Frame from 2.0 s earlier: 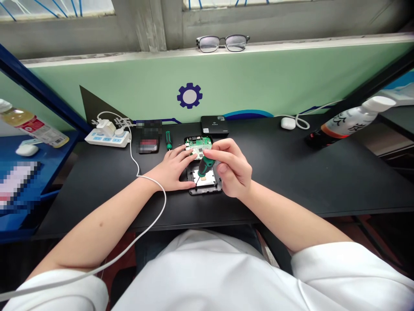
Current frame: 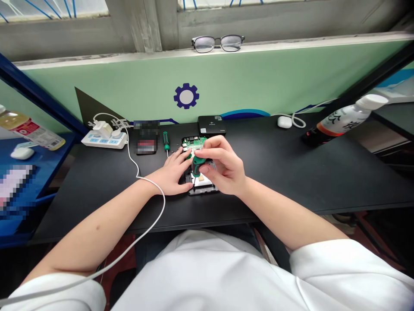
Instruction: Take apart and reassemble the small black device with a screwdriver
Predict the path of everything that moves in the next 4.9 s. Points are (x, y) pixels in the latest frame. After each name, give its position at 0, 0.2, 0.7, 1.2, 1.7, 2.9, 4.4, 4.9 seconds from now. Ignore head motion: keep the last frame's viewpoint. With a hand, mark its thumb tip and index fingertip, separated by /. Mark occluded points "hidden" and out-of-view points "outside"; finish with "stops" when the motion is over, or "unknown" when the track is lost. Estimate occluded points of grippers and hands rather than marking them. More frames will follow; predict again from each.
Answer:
green and black screwdriver: (197, 167) (203, 163) (197, 166) (208, 153) (194, 145) (203, 138) (206, 140) (224, 136)
left hand: (191, 185)/(199, 156) (191, 185)/(200, 159) (191, 185)/(199, 163) (172, 155)/(177, 140) (171, 156)/(175, 152) (175, 152)/(175, 151) (182, 158)/(185, 160) (188, 169)/(195, 160)
right hand: (201, 169)/(195, 158) (196, 176)/(204, 161) (199, 171)/(191, 159) (201, 160)/(207, 134) (196, 151)/(197, 137) (204, 143)/(211, 127) (210, 148)/(213, 123) (216, 154)/(222, 123)

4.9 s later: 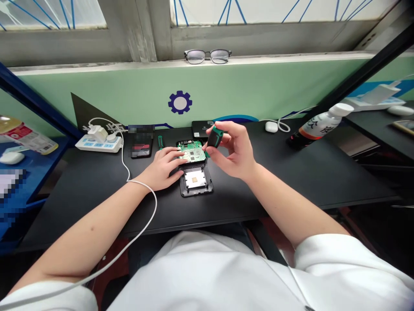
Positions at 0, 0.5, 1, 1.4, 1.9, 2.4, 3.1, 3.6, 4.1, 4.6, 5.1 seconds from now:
green and black screwdriver: (213, 140) (213, 150) (211, 153) (211, 153) (215, 154) (213, 152) (214, 153) (215, 139) (209, 134) (214, 129) (234, 136)
black device cover with label and metal plate: (196, 181) (196, 181) (196, 181) (196, 181) (195, 180) (196, 181) (196, 180) (196, 177) (195, 169) (195, 169) (202, 176)
left hand: (182, 171)/(188, 163) (180, 171)/(186, 166) (179, 171)/(186, 167) (180, 170)/(186, 167) (183, 184)/(189, 166) (183, 182)/(188, 166) (183, 183)/(189, 167) (182, 183)/(188, 167) (173, 165)/(183, 161) (174, 164)/(183, 162) (197, 191)/(201, 180)
right hand: (206, 156)/(210, 128) (205, 161)/(210, 139) (203, 162)/(207, 143) (220, 153)/(210, 139) (218, 157)/(220, 147) (219, 150)/(215, 142) (223, 150)/(214, 144) (215, 159)/(213, 151) (217, 156)/(217, 149) (210, 162)/(219, 153) (230, 129)/(236, 127)

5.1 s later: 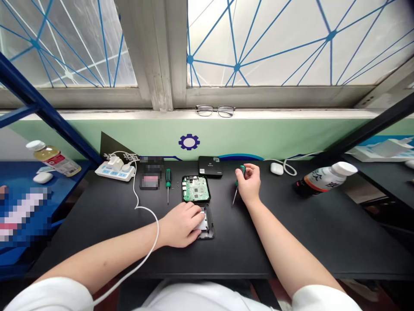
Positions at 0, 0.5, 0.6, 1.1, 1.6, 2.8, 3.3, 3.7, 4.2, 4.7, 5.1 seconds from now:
green and black screwdriver: (238, 182) (231, 181) (230, 182) (229, 190) stops
black device cover with label and metal plate: (204, 222) (209, 234) (207, 230) (174, 190) (186, 195) (195, 197) stops
black device body with green circuit board: (196, 188) (196, 188) (196, 188) (194, 189) (196, 204) stops
left hand: (198, 230)/(203, 219) (204, 236)/(216, 216) (206, 236)/(214, 210) (174, 187)/(169, 171) (184, 196)/(173, 178) (182, 212)/(185, 183) (184, 211)/(186, 190) (186, 210)/(186, 192) (186, 208)/(187, 186) stops
right hand: (235, 170)/(241, 167) (228, 170)/(230, 168) (227, 171)/(228, 169) (198, 197)/(198, 198) (204, 201)/(198, 186) (193, 212)/(190, 184) (194, 213)/(191, 187) (195, 217)/(190, 187) (198, 205)/(196, 180) stops

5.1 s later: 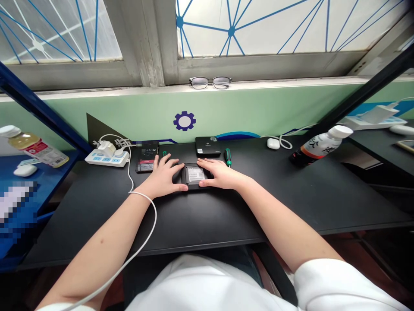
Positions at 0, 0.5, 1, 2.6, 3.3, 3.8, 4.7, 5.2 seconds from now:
green and black screwdriver: (228, 158) (228, 158) (229, 159) (225, 154) (218, 153) (204, 158) (201, 160) (207, 153)
left hand: (187, 187)/(185, 166) (168, 167)/(170, 168) (170, 168)/(172, 173) (172, 174)/(186, 170) (175, 168)/(177, 171) (179, 170)/(183, 174) (191, 184)/(191, 189) (189, 185)/(190, 191)
right hand: (198, 185)/(194, 162) (204, 174)/(201, 159) (224, 157)/(228, 150) (227, 147)/(231, 142) (219, 148)/(228, 144) (205, 162)/(206, 154) (203, 164)/(202, 155) (212, 155)/(210, 149)

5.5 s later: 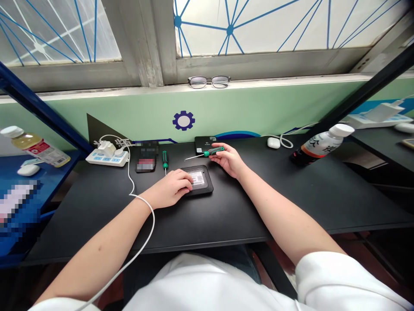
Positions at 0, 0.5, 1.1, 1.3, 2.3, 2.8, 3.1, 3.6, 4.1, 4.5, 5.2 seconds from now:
green and black screwdriver: (210, 153) (219, 153) (220, 153) (222, 153) (201, 142) (190, 143) (187, 147) (186, 151) (188, 153) (190, 150) (186, 153)
left hand: (188, 188)/(191, 192) (190, 191)/(192, 180) (199, 196)/(203, 171) (199, 196)/(203, 171) (195, 184)/(186, 167) (196, 196)/(185, 166) (195, 198)/(188, 166) stops
right hand: (215, 154)/(213, 146) (224, 150)/(221, 142) (225, 151)/(221, 143) (227, 149)/(226, 141) (199, 146)/(199, 132) (186, 145)/(187, 131) (182, 151)/(182, 138) (185, 146)/(187, 142) (193, 144)/(185, 141) (184, 146)/(192, 144) (184, 148)/(181, 142)

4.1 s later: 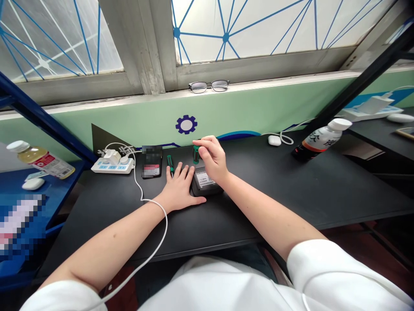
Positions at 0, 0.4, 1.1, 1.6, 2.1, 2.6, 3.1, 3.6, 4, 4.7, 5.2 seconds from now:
green and black screwdriver: (196, 155) (198, 153) (194, 156) (206, 160) (200, 172) (201, 170) (200, 175) (204, 169) (202, 170) (204, 166) (220, 150)
right hand: (201, 147)/(192, 144) (192, 150)/(199, 146) (191, 151)/(188, 145) (202, 162)/(202, 147) (196, 180)/(195, 164) (203, 170)/(200, 161) (203, 175)/(194, 166) (201, 171)/(207, 165) (207, 166)/(199, 160) (203, 166)/(207, 155) (217, 149)/(222, 139)

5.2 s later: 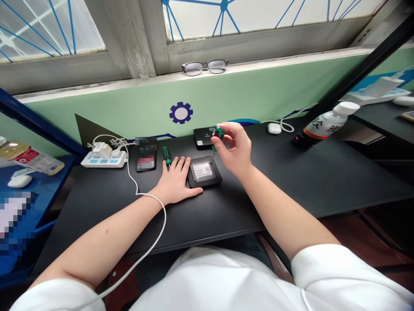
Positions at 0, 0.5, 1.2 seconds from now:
right hand: (213, 139)/(218, 128) (206, 145)/(210, 133) (223, 135)/(215, 130)

